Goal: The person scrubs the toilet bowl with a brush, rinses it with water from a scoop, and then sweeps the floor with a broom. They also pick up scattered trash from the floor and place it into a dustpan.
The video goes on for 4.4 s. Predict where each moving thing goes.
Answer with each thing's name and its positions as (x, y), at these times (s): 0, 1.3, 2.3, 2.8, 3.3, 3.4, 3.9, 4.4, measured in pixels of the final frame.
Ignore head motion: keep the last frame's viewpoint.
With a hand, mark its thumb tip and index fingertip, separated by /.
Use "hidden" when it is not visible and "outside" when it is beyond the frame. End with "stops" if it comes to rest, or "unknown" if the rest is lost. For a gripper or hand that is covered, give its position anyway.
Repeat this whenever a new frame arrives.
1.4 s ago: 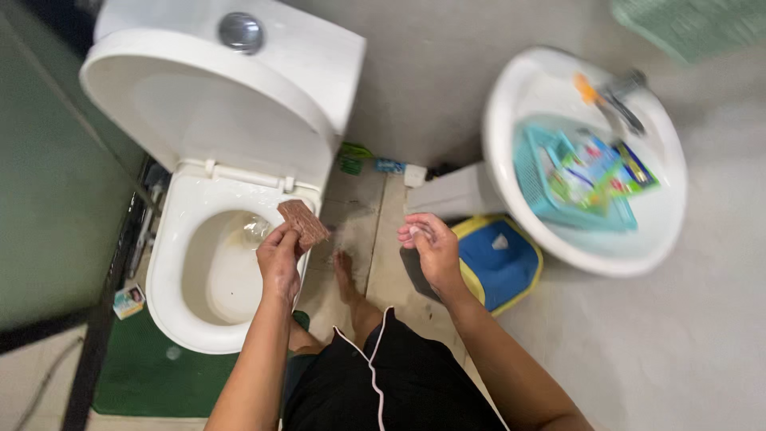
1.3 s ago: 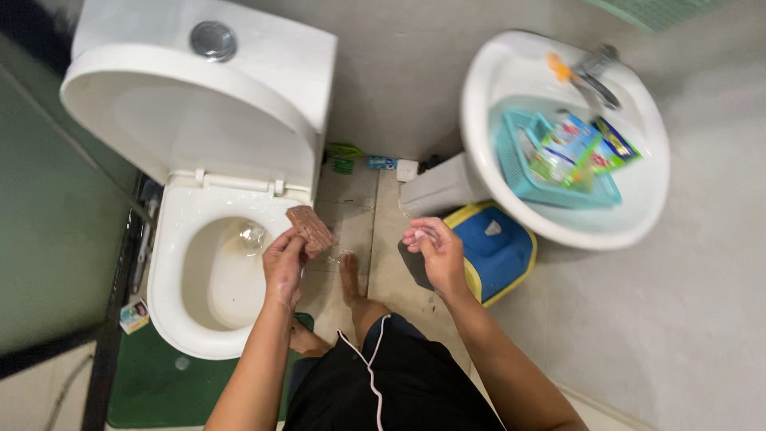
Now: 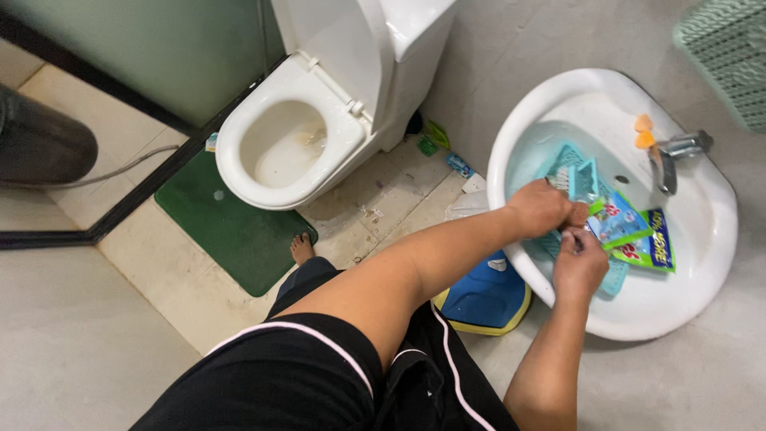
light blue and green plastic packet: (615, 220) (633, 223) hidden hidden hidden hidden hidden hidden
toilet brush with round grey head: (251, 91) (251, 91) (251, 91) (251, 91) (251, 91) (251, 91) (276, 99) (277, 100)
left hand: (557, 217)/(553, 218) (465, 204)/(480, 197) (177, 121)/(183, 115) (177, 135)/(180, 131) (172, 112)/(179, 112) (186, 116)/(193, 116) (244, 131)/(247, 124) (246, 131)/(246, 120)
right hand: (567, 234)/(571, 231) (626, 241)/(657, 237) (264, 137)/(268, 126) (223, 112)/(225, 104) (185, 142)/(189, 140) (196, 148)/(200, 146) (251, 160)/(255, 157) (249, 165)/(253, 162)

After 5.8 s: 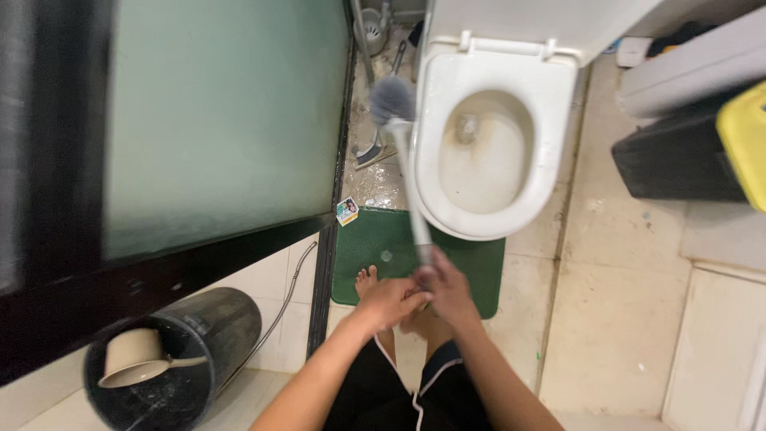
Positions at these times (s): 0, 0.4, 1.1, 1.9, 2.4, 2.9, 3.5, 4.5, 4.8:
toilet brush with round grey head: (409, 186) (487, 209) (490, 171) (464, 205) (469, 198) (480, 149) (474, 154) (525, 138) (503, 200)
left hand: (422, 293)/(413, 285) (404, 243)/(401, 239) (438, 255)/(434, 249) (430, 258)/(428, 253) (438, 263)/(435, 258) (437, 263)/(433, 260) (447, 258)/(443, 254) (424, 258)/(421, 254) (421, 281)/(418, 276)
right hand: (426, 266)/(425, 244) (507, 243)/(509, 241) (509, 193)/(512, 200) (477, 230)/(478, 226) (499, 259)/(490, 231) (490, 194)/(491, 183) (479, 187)/(476, 183) (554, 170)/(549, 165) (542, 199)/(532, 192)

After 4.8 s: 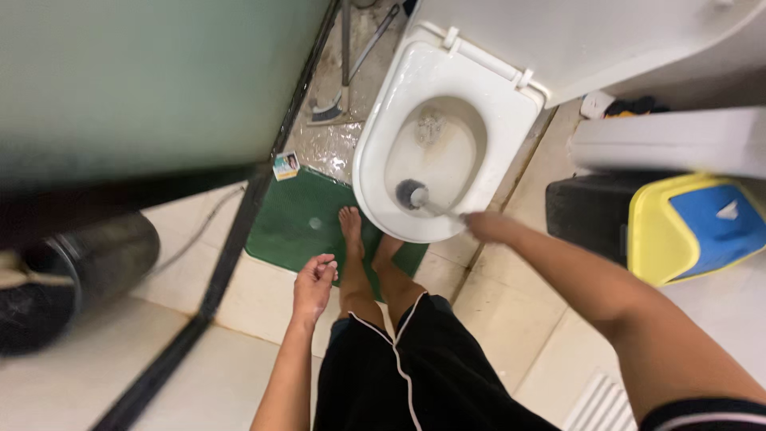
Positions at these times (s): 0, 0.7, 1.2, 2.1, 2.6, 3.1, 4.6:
toilet brush with round grey head: (439, 208) (480, 165) (394, 221) (424, 187) (428, 187) (435, 175) (410, 178)
left hand: (334, 266)/(333, 259) (337, 289)/(337, 281) (357, 249)/(358, 250) (385, 204)/(390, 195) (394, 197)/(398, 186) (406, 186)/(406, 175) (374, 199)/(388, 176)
right hand: (473, 220)/(467, 209) (486, 186)/(482, 185) (393, 234)/(385, 234) (381, 283)/(381, 271) (389, 305)/(389, 294) (387, 299)/(387, 288) (405, 318)/(403, 308)

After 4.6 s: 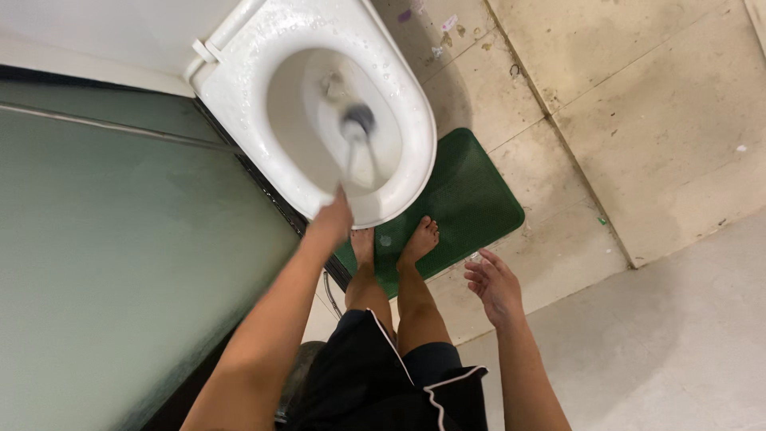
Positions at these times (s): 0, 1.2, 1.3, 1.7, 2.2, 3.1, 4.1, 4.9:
toilet brush with round grey head: (349, 158) (399, 146) (384, 168) (401, 164) (391, 129) (401, 116) (351, 109) (348, 118)
left hand: (345, 210)/(335, 179) (287, 272)/(283, 254) (283, 284)/(278, 266) (349, 281)/(341, 266) (403, 273)/(389, 258) (389, 338)/(377, 322) (284, 252)/(268, 239) (312, 238)/(296, 223)
right hand: (486, 262)/(480, 251) (430, 147)/(429, 145) (413, 157)/(411, 153) (440, 179)/(432, 165) (428, 139)/(427, 138) (442, 139)/(432, 128) (357, 123)/(360, 126) (364, 131)/(363, 129)

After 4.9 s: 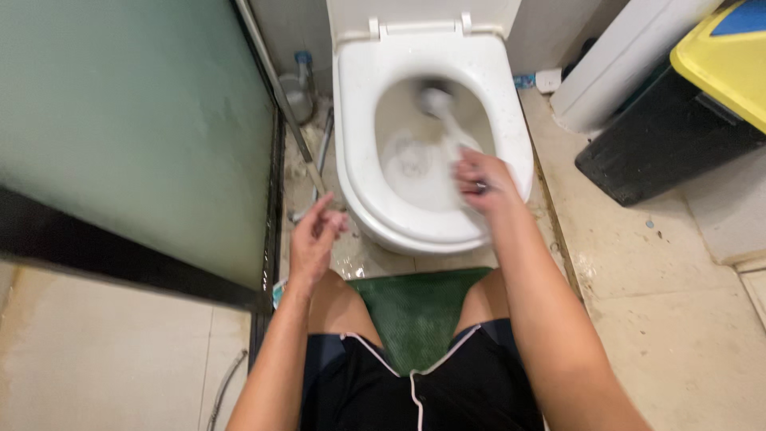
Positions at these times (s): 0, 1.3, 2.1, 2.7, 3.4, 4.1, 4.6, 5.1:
toilet brush with round grey head: (455, 133) (462, 130) (464, 134) (457, 145) (436, 144) (447, 141) (480, 125) (491, 107)
left hand: (337, 216)/(330, 193) (352, 218)/(345, 192) (355, 229)/(348, 206) (350, 232)/(343, 210) (336, 197)/(327, 175) (315, 300)/(309, 274) (349, 313)/(339, 286) (384, 299)/(369, 273)
right hand: (459, 155)/(459, 153) (468, 150)/(470, 150) (495, 144)/(492, 144) (496, 150)/(494, 153) (472, 146)/(473, 147) (466, 153)/(471, 154) (489, 137)/(494, 149) (502, 134)/(503, 139)

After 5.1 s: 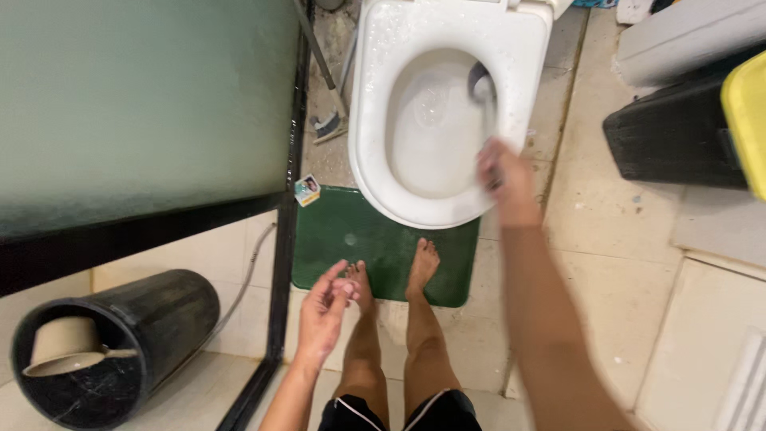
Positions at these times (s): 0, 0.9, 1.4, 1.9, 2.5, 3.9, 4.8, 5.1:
toilet brush with round grey head: (488, 120) (474, 126) (430, 122) (454, 191) (423, 141) (459, 174) (469, 179) (482, 123)
left hand: (349, 292)/(346, 267) (391, 273)/(385, 250) (391, 269)/(388, 249) (383, 270)/(379, 249) (367, 274)/(363, 252) (360, 270)/(355, 250) (319, 316)/(312, 295) (309, 317)/(302, 296)
right hand: (489, 147)/(486, 156) (461, 173)/(462, 160) (443, 152)/(441, 139) (480, 215)/(471, 190) (437, 178)/(440, 167) (501, 198)/(486, 184) (509, 172)/(505, 170) (506, 140)/(510, 136)

